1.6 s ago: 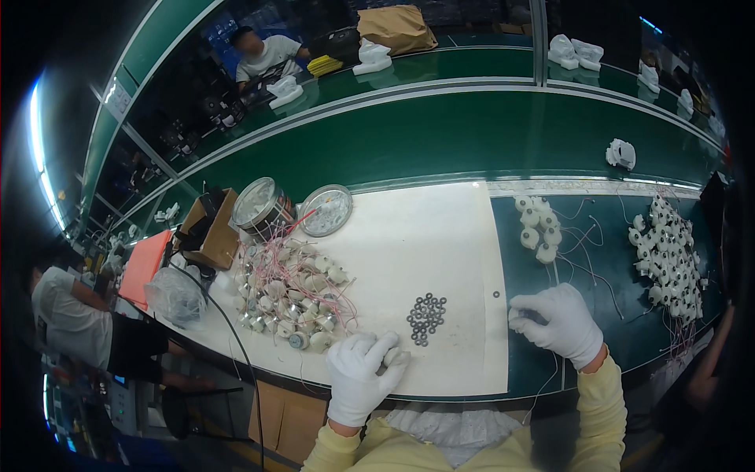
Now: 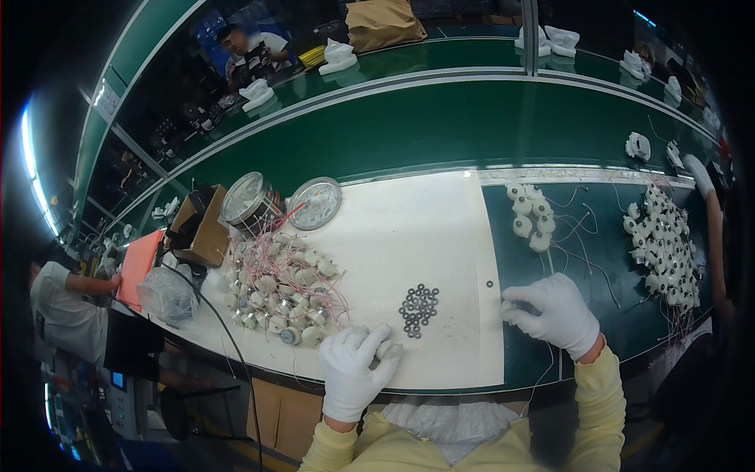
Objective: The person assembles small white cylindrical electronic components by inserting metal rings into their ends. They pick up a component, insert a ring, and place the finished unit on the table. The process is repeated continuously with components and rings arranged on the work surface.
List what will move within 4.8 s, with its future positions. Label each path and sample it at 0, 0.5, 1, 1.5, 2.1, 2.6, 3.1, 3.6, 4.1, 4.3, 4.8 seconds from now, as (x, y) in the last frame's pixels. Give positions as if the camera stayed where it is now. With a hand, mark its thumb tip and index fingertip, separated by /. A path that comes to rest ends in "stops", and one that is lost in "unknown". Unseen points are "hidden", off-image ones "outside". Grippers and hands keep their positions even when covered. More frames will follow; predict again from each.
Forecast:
white cylindrical component with wires: (510, 307) (508, 307) (508, 307) (507, 307) (504, 307) (527, 281) (515, 278) (510, 282) (524, 319) (523, 320) (539, 305)
small dark metal ring: (490, 284) (490, 284) (490, 284) (490, 284) (490, 284) (490, 284) (490, 284) (489, 287) (504, 295) (510, 298) (524, 306)

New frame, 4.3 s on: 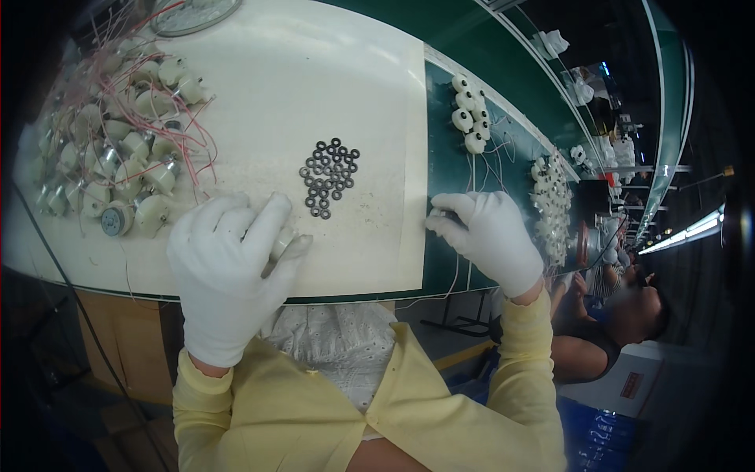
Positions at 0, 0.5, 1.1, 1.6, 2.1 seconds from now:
white cylindrical component with wires: (438, 217) (451, 205) (461, 210) (475, 171) (467, 147)
small dark metal ring: (435, 189) (446, 203) (474, 208) hidden hidden
left hand: (287, 241)/(279, 202) (283, 236)/(278, 202) (277, 239)/(276, 200) (272, 238)/(269, 207) (279, 241)/(275, 206)
right hand: (430, 223)/(442, 208) (455, 199)/(448, 193) (450, 216)/(468, 193) (466, 176)/(478, 161) (466, 150)/(469, 134)

